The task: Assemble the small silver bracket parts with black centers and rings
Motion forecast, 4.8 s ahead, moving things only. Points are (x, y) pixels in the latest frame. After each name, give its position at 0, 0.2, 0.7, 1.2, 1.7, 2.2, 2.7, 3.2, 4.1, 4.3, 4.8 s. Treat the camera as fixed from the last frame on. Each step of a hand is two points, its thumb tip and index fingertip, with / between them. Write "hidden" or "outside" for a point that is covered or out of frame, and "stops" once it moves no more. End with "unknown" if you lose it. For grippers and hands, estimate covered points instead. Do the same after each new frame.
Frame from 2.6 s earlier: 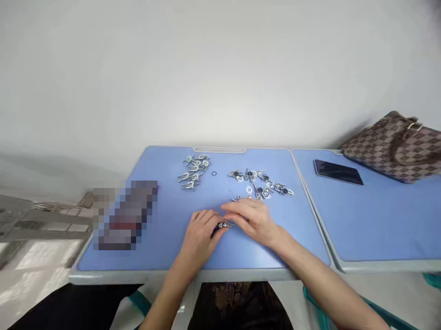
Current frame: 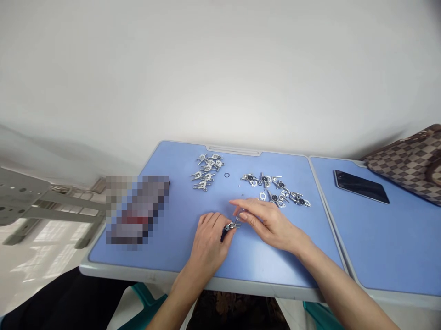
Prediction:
small thin screwdriver: (238, 220) (242, 216) (240, 221) (253, 221) (252, 220) (251, 219) (251, 218) (247, 221) (245, 222) (249, 216) (244, 221)
right hand: (241, 216)/(228, 207) (234, 215)/(241, 217) (241, 214)/(228, 208) (255, 205)/(249, 211) (246, 227)/(246, 230) (256, 216)/(242, 208) (255, 211)/(247, 209) (250, 217)/(243, 219) (249, 218)/(236, 211) (242, 221)/(243, 217) (244, 215)/(241, 214)

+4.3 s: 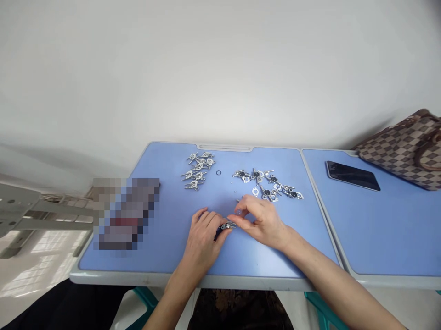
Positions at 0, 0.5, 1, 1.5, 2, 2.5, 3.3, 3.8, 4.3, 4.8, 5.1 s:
left hand: (227, 225)/(226, 229) (228, 225)/(227, 228) (228, 225)/(226, 229) (227, 226)/(227, 227) (228, 225)/(227, 229) (226, 224)/(230, 221) (228, 225)/(227, 223) (226, 225)/(225, 224) (227, 226)/(225, 224) (226, 226)/(229, 217) (228, 227)/(228, 217)
right hand: (231, 219)/(233, 215) (233, 213)/(231, 212) (229, 215)/(230, 217) (223, 214)/(227, 213) (231, 214)/(235, 215) (238, 201)/(242, 207) (236, 222)/(236, 226) (237, 225)/(237, 229) (237, 223)/(231, 226) (236, 223)/(232, 226) (239, 217)/(237, 221)

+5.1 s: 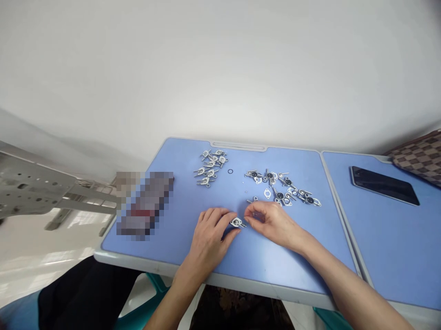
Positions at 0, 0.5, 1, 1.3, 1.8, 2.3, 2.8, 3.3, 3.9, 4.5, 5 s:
small thin screwdriver: hidden hidden hidden hidden hidden hidden hidden (252, 224) (249, 232) (254, 233) (257, 224)
right hand: (249, 217)/(247, 221) (250, 224)/(247, 229) (247, 219)/(245, 224) (247, 217)/(245, 222) (248, 217)/(246, 221) (248, 217)/(246, 221) (249, 222)/(245, 224) (246, 224)/(243, 228) (246, 226)/(241, 230) (257, 225)/(238, 225) (252, 228)/(238, 221)

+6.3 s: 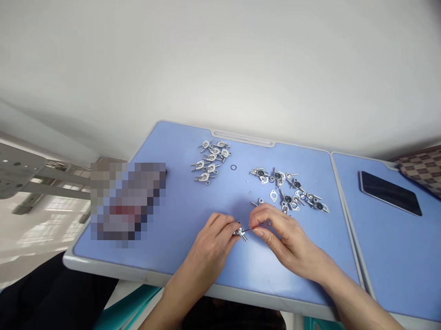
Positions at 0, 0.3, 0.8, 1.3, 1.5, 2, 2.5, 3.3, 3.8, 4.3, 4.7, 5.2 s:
left hand: (237, 233)/(246, 230) (237, 233)/(245, 230) (235, 233)/(244, 231) (236, 232)/(245, 229) (236, 233)/(244, 230) (236, 232)/(243, 231) (236, 233)/(245, 229) (237, 233)/(245, 230) (237, 232)/(245, 230) (237, 233)/(247, 227) (238, 234)/(244, 230) (245, 240)/(239, 223)
right hand: (258, 229)/(252, 233) (254, 234)/(244, 224) (262, 235)/(243, 221) (258, 236)/(246, 217) (264, 233)/(247, 217) (257, 238)/(245, 221) (261, 234)/(246, 218) (261, 234)/(246, 221) (260, 238)/(241, 226) (258, 236)/(244, 224) (258, 234)/(255, 230) (299, 188)/(291, 184)

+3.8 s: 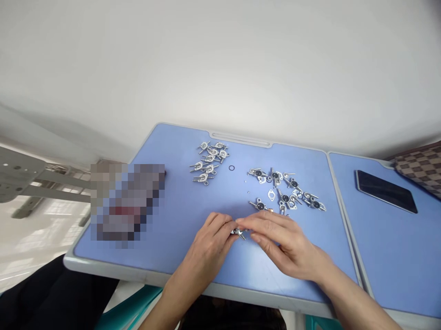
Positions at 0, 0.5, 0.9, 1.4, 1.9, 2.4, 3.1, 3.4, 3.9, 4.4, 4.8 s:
small thin screwdriver: (246, 230) (248, 229) (250, 230) hidden hidden hidden (271, 251) (269, 256) (273, 258) (275, 255) (275, 219)
left hand: (235, 231)/(243, 229) (235, 232)/(245, 226) (236, 233)/(243, 229) (243, 239)/(237, 223) (235, 241)/(242, 235) (230, 231)/(240, 223) (242, 244)/(248, 249) (239, 239)/(243, 248) (236, 242)/(245, 247) (235, 248)/(244, 245) (243, 243)/(242, 232)
right hand: (257, 236)/(238, 224) (255, 234)/(241, 222) (254, 232)/(252, 228) (295, 187)/(288, 183) (299, 199)/(293, 202) (294, 212)/(289, 217) (251, 250)/(247, 246) (245, 241)/(244, 239) (248, 242)/(245, 240) (247, 244)/(246, 246) (255, 228)/(253, 230)

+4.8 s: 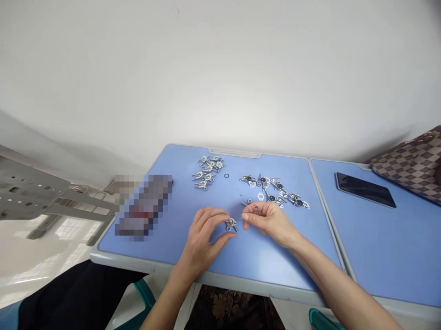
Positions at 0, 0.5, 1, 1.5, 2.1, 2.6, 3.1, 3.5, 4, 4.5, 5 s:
small thin screwdriver: (256, 210) (251, 217) (247, 223) (243, 229) hidden hidden (257, 206) (241, 215) (240, 217) (234, 218) (231, 222)
right hand: (240, 216)/(241, 221) (240, 224)/(237, 227) (240, 223)/(237, 227) (242, 224)/(237, 227) (252, 225)/(237, 223) (251, 230)/(235, 227) (254, 209)/(246, 207) (247, 216)/(241, 212) (245, 217)/(239, 217) (245, 221)/(228, 205) (239, 220)/(225, 208)

